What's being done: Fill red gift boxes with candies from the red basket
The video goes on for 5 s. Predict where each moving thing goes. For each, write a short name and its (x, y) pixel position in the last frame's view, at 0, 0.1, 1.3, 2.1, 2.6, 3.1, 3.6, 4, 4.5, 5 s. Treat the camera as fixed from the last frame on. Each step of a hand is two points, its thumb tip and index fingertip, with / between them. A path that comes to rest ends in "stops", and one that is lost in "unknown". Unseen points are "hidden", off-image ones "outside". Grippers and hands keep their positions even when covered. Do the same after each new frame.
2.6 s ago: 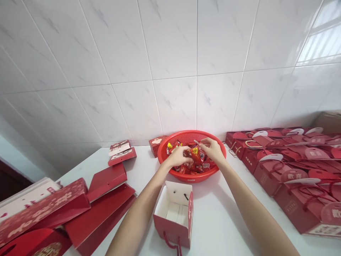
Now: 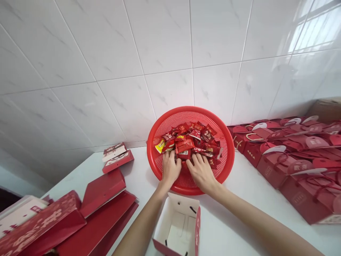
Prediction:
left hand: (176, 158)/(178, 153) (176, 158)/(178, 154) (185, 166)/(188, 161) (184, 162)/(184, 163) (180, 157)/(172, 144) (180, 162)/(184, 156) (182, 164)/(186, 156) (170, 156)/(174, 149) (185, 165)/(187, 152) (185, 172)/(190, 171)
right hand: (193, 164)/(188, 164) (193, 164)/(189, 164) (197, 155)/(190, 153) (189, 154)/(187, 148) (189, 154)/(191, 142) (182, 175)/(177, 164) (185, 184)/(177, 165) (188, 159)/(188, 158) (195, 137)/(198, 141) (196, 150)/(201, 152)

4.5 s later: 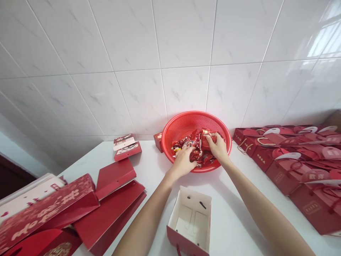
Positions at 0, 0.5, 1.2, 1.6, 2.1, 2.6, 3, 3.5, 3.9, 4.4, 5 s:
red plastic basket: (197, 142) (200, 153) stops
handful of red wrapped candies: hidden hidden hidden hidden (202, 141) (211, 135) (215, 134) (220, 148) stops
left hand: (194, 162)/(197, 149) (195, 168)/(200, 168) (188, 151)/(189, 154) (193, 143)/(197, 143) (195, 141)/(199, 135) (192, 165)/(198, 159) (188, 159)/(195, 156) (196, 151)/(198, 143) (199, 148)/(199, 141) (190, 143)/(194, 139) (189, 164)/(197, 158)
right hand: (207, 135)/(210, 139) (206, 148)/(211, 150) (211, 143)/(210, 145) (206, 141)/(205, 141) (204, 147)/(203, 138) (212, 139)/(214, 137) (215, 140)/(217, 137) (214, 139)/(215, 139) (207, 146)/(209, 144) (217, 135)/(218, 138) (213, 136)/(214, 138)

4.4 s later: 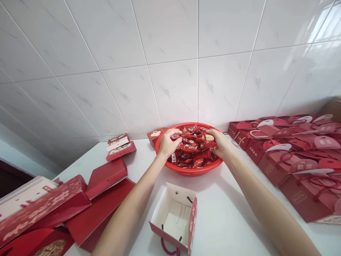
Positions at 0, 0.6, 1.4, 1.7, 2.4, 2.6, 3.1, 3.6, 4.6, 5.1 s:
red gift box with cord handle: (174, 217) (174, 217) (174, 217) (174, 217) (174, 217) (174, 217) (174, 217) (174, 217) (183, 210) (188, 203)
handful of red wrapped candies: (210, 142) (208, 142) (207, 143) (206, 146) (206, 145) (207, 144) (205, 142) (206, 143) (183, 190) (193, 204)
left hand: (180, 140)/(184, 136) (181, 161)/(189, 154) (187, 143)/(189, 147) (192, 143)/(188, 138) (189, 143)/(193, 141) (181, 148)/(185, 151) (176, 158)/(181, 157) (183, 138)/(184, 135) (171, 185)/(173, 185) (172, 176)/(174, 178)
right hand: (206, 131)/(206, 133) (202, 132)/(203, 134) (203, 130)/(199, 133) (199, 132)/(197, 136) (195, 142)/(197, 136) (197, 140)/(199, 134) (197, 143)/(197, 134) (197, 141)/(195, 136) (182, 186)/(173, 183) (169, 166)/(174, 176)

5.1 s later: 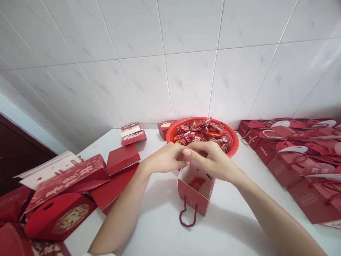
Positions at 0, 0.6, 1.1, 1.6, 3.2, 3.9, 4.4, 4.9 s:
red gift box with cord handle: (196, 189) (197, 188) (199, 189) (199, 189) (203, 201) (206, 202) (207, 211) (210, 200)
left hand: (184, 163)/(185, 165) (189, 167)/(185, 167) (196, 152)/(194, 154) (192, 148)/(193, 146) (195, 194)/(195, 193) (197, 196)/(202, 187) (200, 195)/(201, 192) unknown
right hand: (184, 152)/(187, 162) (206, 136)/(203, 140) (223, 127)/(219, 127) (214, 138)/(208, 134) (218, 196)/(214, 190) (214, 206)/(211, 199) (200, 209)/(203, 198) (203, 194)/(205, 185)

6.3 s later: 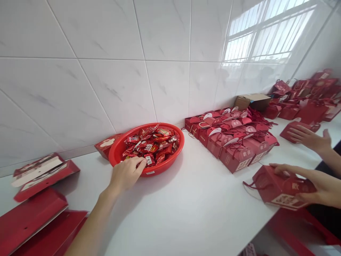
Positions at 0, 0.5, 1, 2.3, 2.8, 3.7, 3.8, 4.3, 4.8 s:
red gift box with cord handle: (280, 188) (281, 157) hidden hidden hidden hidden hidden hidden hidden
left hand: (144, 160)/(145, 168) (144, 161)/(146, 168) (142, 163)/(143, 175) (143, 168)/(143, 180) (144, 167)/(142, 181) (147, 140)/(150, 136) (147, 139)/(148, 140) (144, 140)/(149, 134) (142, 135)/(146, 135)
right hand: (285, 183)/(269, 169) (298, 149)/(285, 146) unknown

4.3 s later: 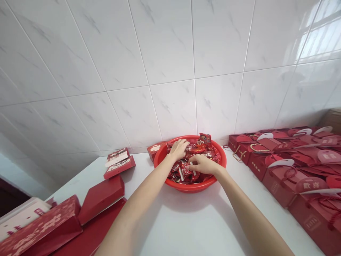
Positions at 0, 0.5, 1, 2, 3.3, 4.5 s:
bunch of red wrapped candies: hidden hidden (199, 145) (212, 147) (203, 151) (203, 152)
left hand: (184, 151)/(189, 146) (183, 145)/(186, 146) (196, 147)/(198, 147) (200, 167)/(201, 157) (183, 144)/(187, 145) (196, 166)/(196, 167)
right hand: (187, 168)/(195, 169) (189, 156)/(192, 162) (198, 143)/(203, 147) (210, 140)/(214, 142) (203, 145)/(206, 145) (203, 145)/(207, 146)

